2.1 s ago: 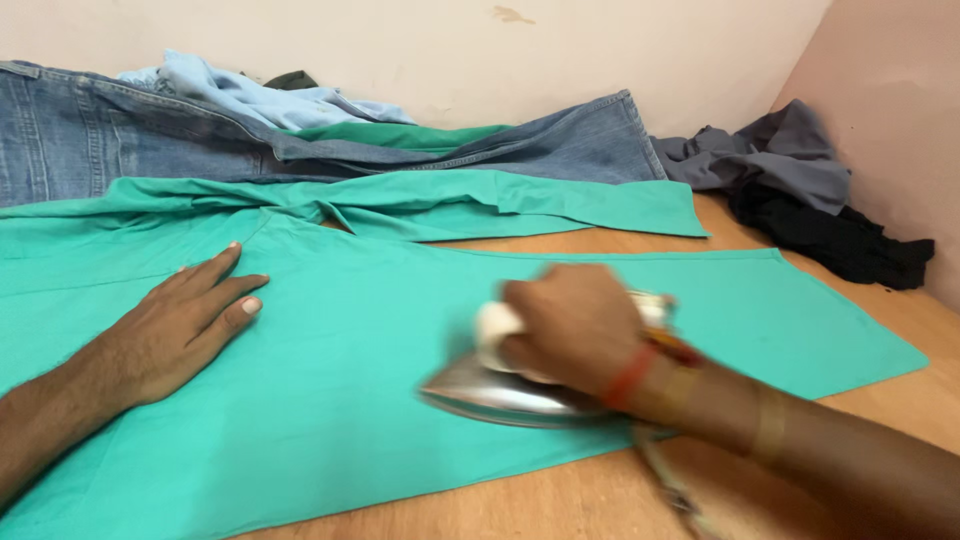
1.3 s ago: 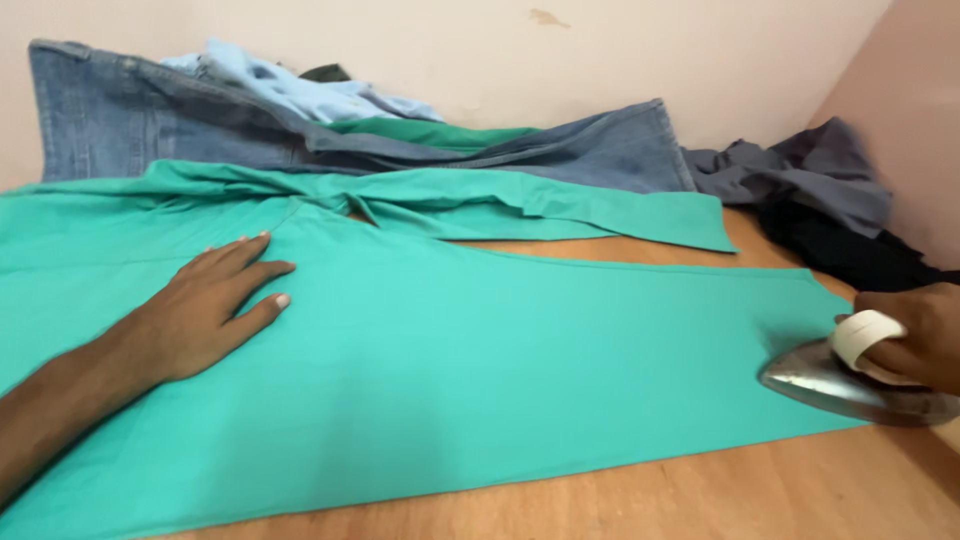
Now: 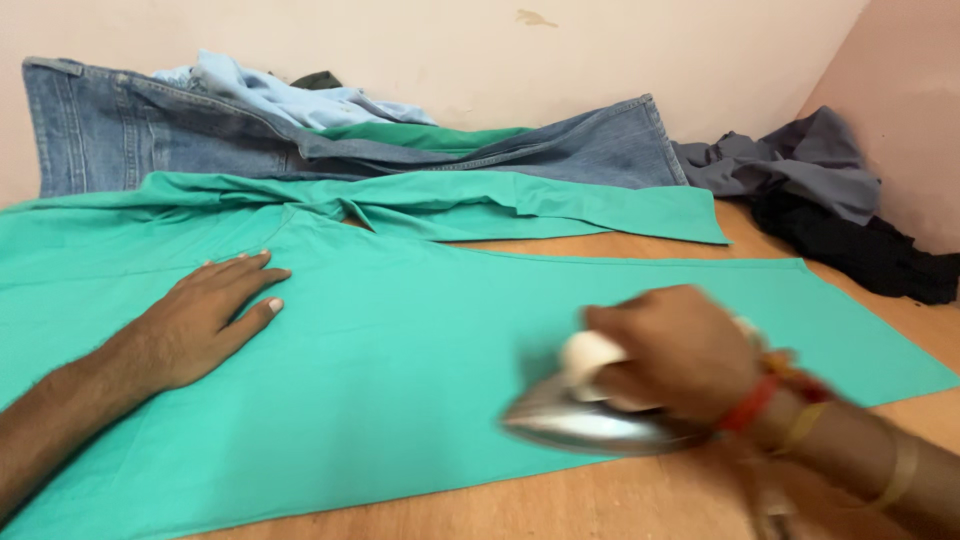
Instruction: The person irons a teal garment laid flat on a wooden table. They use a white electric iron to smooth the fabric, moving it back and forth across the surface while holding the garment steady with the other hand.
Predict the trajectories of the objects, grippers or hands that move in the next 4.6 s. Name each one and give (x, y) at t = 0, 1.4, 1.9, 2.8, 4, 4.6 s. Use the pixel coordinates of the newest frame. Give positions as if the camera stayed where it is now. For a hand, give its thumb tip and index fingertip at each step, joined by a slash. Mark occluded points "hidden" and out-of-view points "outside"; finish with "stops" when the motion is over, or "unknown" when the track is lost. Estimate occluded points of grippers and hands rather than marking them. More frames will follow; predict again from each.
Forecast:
white electric iron with metal base: (615, 402) (673, 323) (553, 258) (769, 260) (401, 294) (771, 309)
right hand: (600, 382)/(592, 339) (638, 286)/(655, 265) (523, 223)/(546, 213) (750, 234)/(756, 225) (361, 249)/(383, 240) (764, 280)/(758, 254)

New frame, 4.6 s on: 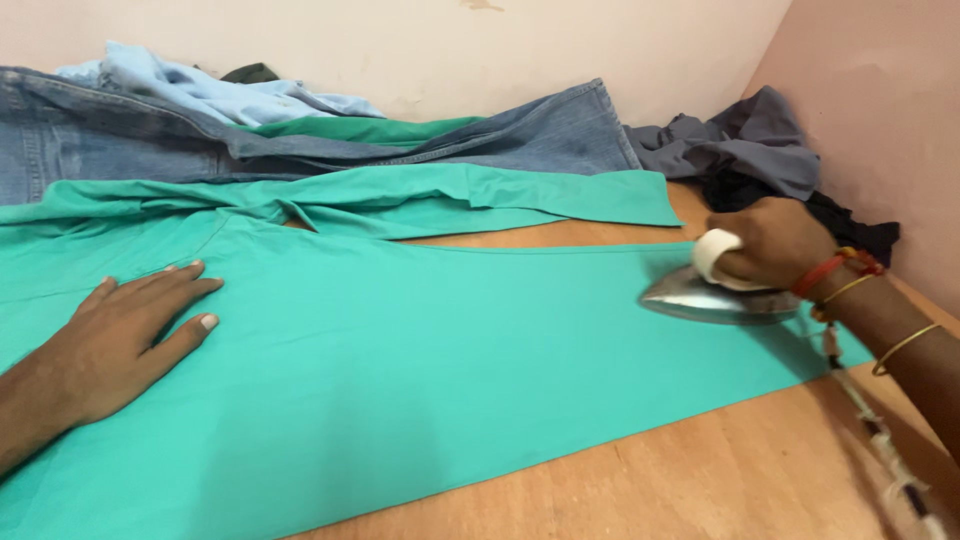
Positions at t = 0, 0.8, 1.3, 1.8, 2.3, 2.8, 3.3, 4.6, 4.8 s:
white electric iron with metal base: (725, 288) (641, 334) (367, 285) (545, 387) (822, 327) (773, 354) (432, 384) (407, 421) (358, 320)
right hand: (716, 260)/(710, 234) (628, 313)/(618, 278) (336, 228)/(347, 223) (518, 352)/(534, 326) (804, 297)/(805, 271) (767, 345)/(752, 300) (407, 356)/(433, 315) (369, 385)/(409, 353) (345, 278)/(350, 271)

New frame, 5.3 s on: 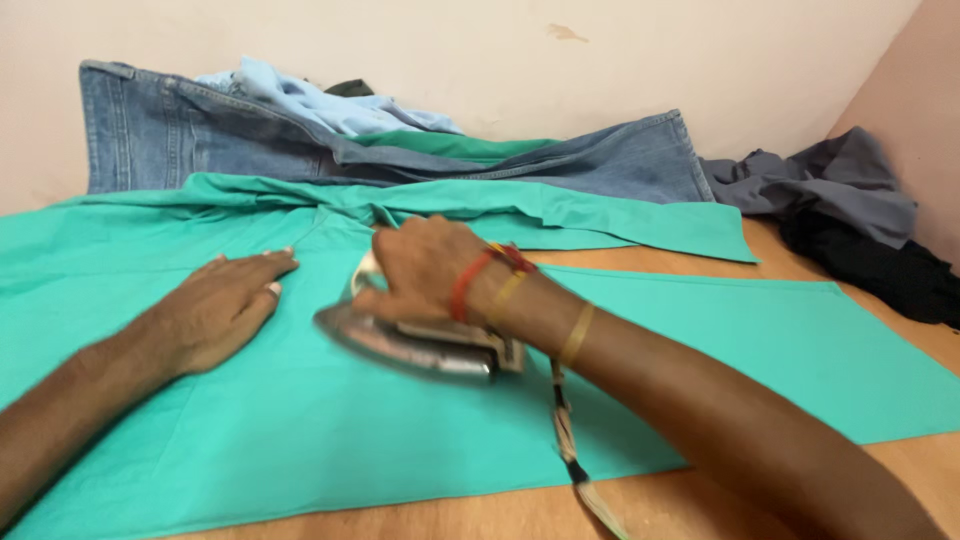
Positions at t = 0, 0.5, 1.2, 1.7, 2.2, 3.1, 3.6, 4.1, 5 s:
white electric iron with metal base: (420, 330) (369, 355) (447, 270) (448, 285) (370, 275) (336, 299) (438, 319) (779, 307) (436, 336)
left hand: (270, 290)/(289, 263) (209, 275)/(233, 245) (210, 287)/(233, 252) (210, 285)/(231, 250) (204, 289)/(225, 252) (199, 271)/(222, 248) (202, 273)/(221, 253) (213, 272)/(226, 251) (218, 278)/(226, 250)
right hand: (358, 305)/(407, 273) (291, 321)/(354, 291) (391, 223)/(432, 212) (388, 262)/(430, 242) (296, 223)/(339, 211) (247, 262)/(303, 237) (368, 283)/(423, 262) (742, 281)/(757, 263) (368, 312)/(410, 281)

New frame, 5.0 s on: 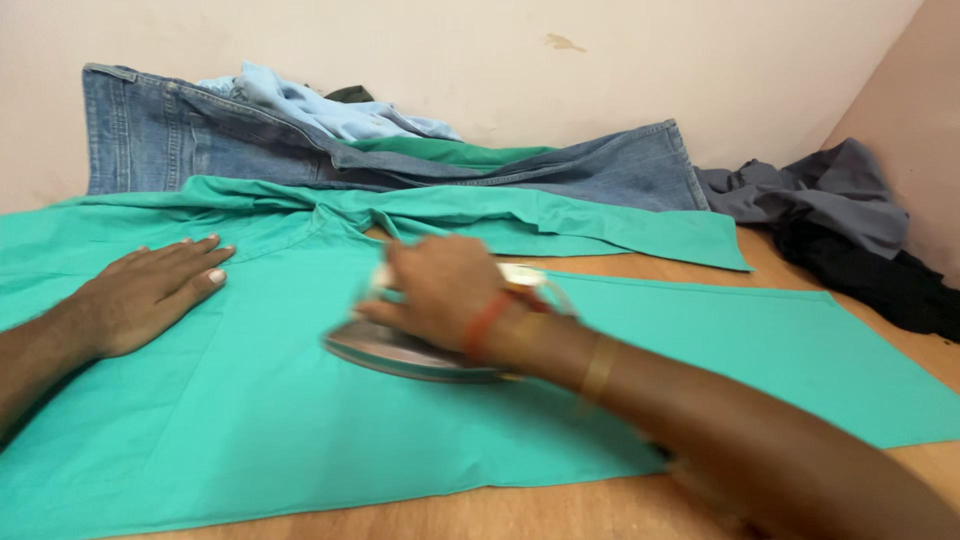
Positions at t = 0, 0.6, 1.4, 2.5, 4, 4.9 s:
white electric iron with metal base: (432, 339) (436, 367) (857, 341) (389, 389) (724, 427) (468, 456)
left hand: (214, 279)/(222, 252) (207, 274)/(222, 248) (210, 282)/(218, 259) (189, 281)/(204, 259) stops
right hand: (364, 315)/(406, 284) (368, 341)/(421, 309) (830, 327)/(834, 324) (306, 366)/(370, 346) (684, 414)/(694, 401) (390, 434)/(433, 414)

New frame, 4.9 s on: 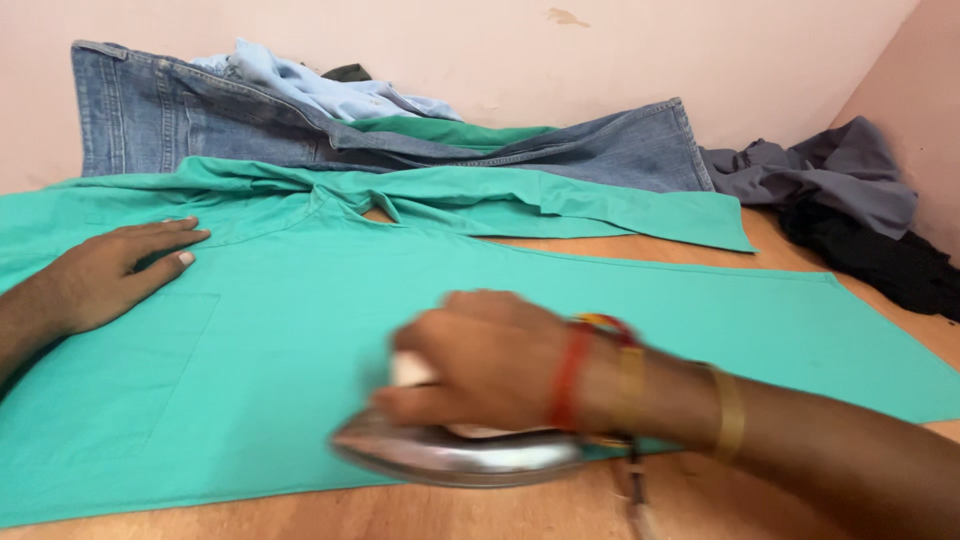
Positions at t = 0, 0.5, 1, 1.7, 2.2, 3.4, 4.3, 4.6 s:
white electric iron with metal base: (465, 432) (824, 377) (686, 394) (583, 330) (531, 295) (576, 307) (669, 325) (627, 298)
left hand: (185, 263)/(198, 237) (185, 261)/(199, 232) (519, 370)/(518, 316) (518, 346)/(501, 249) (492, 400)/(445, 302) (497, 405)/(463, 327) (489, 400)/(470, 330) (492, 399)/(472, 333)
right hand: (388, 410)/(431, 391) (799, 357)/(802, 354) (638, 356)/(656, 360) (514, 266)/(557, 254) (462, 242)/(511, 235) (522, 235)/(533, 244) (628, 252)/(641, 265) (584, 228)/(610, 252)

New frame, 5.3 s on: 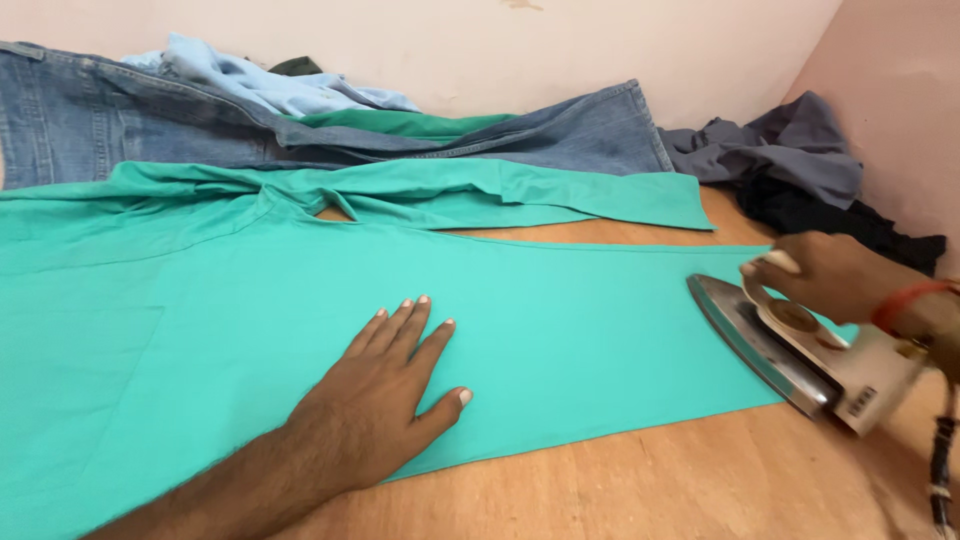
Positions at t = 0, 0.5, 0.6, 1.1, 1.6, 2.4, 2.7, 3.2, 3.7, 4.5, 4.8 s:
white electric iron with metal base: (802, 342) (726, 271) (724, 271) (726, 269) (725, 270) (834, 338) (805, 294) (833, 309) (905, 349) (902, 336) (833, 296)
right hand: (750, 268)/(775, 287) (690, 211)/(715, 229) (685, 209)/(720, 228) (689, 208)/(722, 223) (694, 209)/(719, 222) (787, 260)/(831, 282) (777, 233)/(816, 253) (796, 243)/(838, 269) (863, 276)/(876, 295) (848, 290)/(868, 283) (786, 255)/(814, 265)

